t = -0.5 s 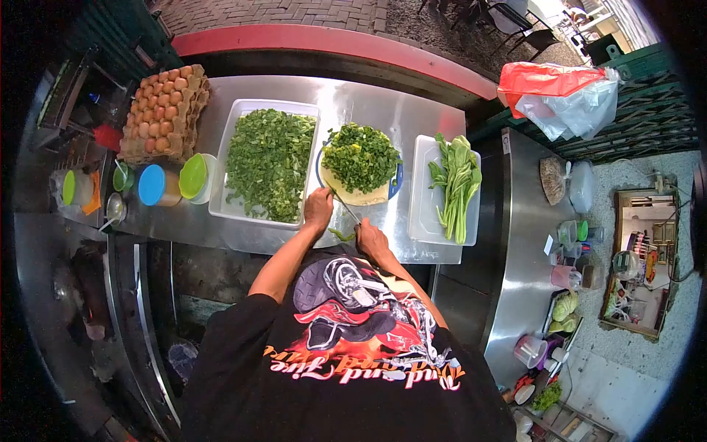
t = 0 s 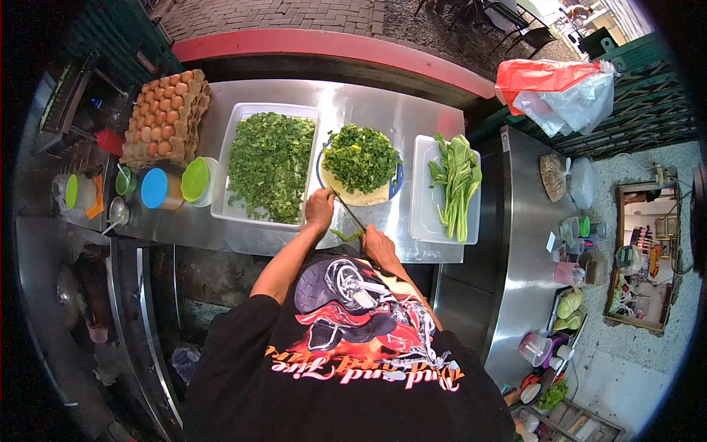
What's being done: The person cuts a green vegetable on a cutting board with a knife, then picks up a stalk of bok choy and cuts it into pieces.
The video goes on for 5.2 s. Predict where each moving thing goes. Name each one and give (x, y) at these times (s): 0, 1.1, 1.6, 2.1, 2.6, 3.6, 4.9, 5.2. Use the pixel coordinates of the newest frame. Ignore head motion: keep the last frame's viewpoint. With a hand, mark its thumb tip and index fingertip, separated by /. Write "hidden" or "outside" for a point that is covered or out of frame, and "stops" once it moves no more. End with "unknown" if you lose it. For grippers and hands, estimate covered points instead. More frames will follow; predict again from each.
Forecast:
kitchen knife: (351, 213) (350, 210) (350, 210) (349, 210) (347, 208) (355, 203) (348, 196) (348, 205)
right hand: (364, 235)/(371, 233) (361, 230)/(370, 229) (361, 231)/(369, 230) (361, 229)/(368, 228) (358, 224)/(366, 223) (364, 225)/(372, 226) (357, 215)/(365, 216) (359, 223)/(367, 223)

